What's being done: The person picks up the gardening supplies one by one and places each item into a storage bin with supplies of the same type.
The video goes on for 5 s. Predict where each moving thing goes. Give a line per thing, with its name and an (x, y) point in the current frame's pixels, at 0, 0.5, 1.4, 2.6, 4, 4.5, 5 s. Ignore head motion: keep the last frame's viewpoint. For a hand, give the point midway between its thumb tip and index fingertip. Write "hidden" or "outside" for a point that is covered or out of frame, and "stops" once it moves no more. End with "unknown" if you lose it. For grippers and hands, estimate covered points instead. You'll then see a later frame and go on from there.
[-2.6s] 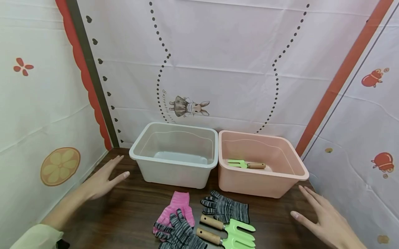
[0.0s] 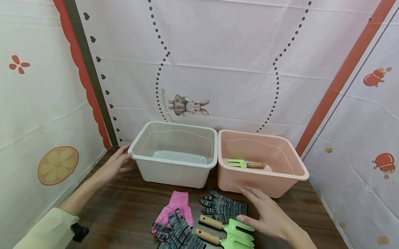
gray and black striped glove: (180, 234) (180, 234) (180, 234) (175, 235) (177, 230) (184, 226) (191, 216)
right hand: (236, 202) (216, 204) (184, 216) (170, 243) (179, 224) (183, 217) (191, 207)

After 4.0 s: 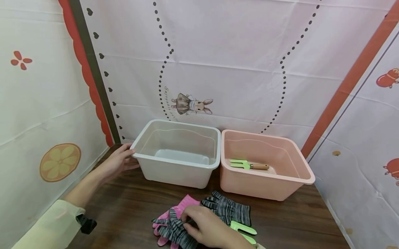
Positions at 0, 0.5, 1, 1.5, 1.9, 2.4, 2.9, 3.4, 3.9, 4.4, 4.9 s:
gray and black striped glove: (178, 231) (185, 228) (192, 218) (196, 212) (195, 205) (193, 198) (192, 194) (198, 183) (198, 167) (197, 155) (196, 147)
right hand: (180, 226) (184, 218) (192, 208) (198, 205) (197, 199) (196, 192) (197, 188) (200, 176) (201, 160) (199, 148) (196, 140)

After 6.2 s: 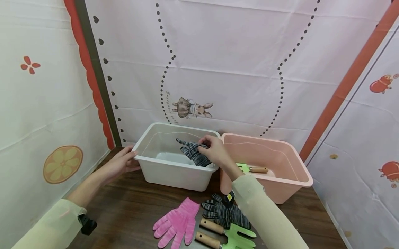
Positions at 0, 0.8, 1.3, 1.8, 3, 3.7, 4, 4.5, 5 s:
right hand: (196, 146) (196, 147) (195, 146) (195, 146) (193, 144) (193, 144) (195, 146) (198, 158) (204, 167)

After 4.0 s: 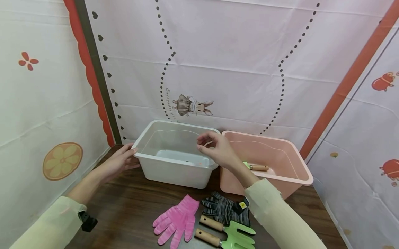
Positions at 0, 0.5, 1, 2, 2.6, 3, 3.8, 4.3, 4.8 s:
right hand: (195, 144) (198, 156) (204, 165) (222, 185) (230, 199) (233, 207) (226, 209) (222, 207) (220, 208)

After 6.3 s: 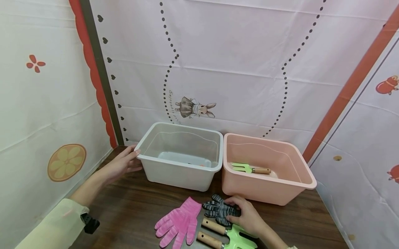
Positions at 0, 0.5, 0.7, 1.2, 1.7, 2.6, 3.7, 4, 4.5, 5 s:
gray and black striped glove: (224, 210) (224, 209) (224, 209) (223, 208) (222, 208) (221, 206) (214, 204) (212, 202) (209, 198) (207, 195)
right hand: (221, 211) (222, 210) (223, 210) (224, 210) (224, 209) (224, 206) (216, 203) (214, 201) (212, 197) (211, 195)

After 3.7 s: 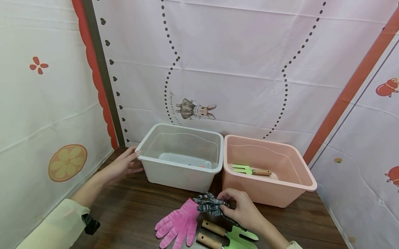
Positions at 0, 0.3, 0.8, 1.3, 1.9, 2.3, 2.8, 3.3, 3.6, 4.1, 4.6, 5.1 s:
gray and black striped glove: (214, 205) (212, 203) (209, 199) (207, 196) (207, 194) (205, 189) (205, 177) (202, 167) (201, 160) (200, 150) (197, 144) (195, 141)
right hand: (216, 204) (214, 202) (212, 198) (211, 196) (210, 193) (209, 188) (210, 177) (206, 166) (205, 159) (202, 149) (200, 143) (198, 140)

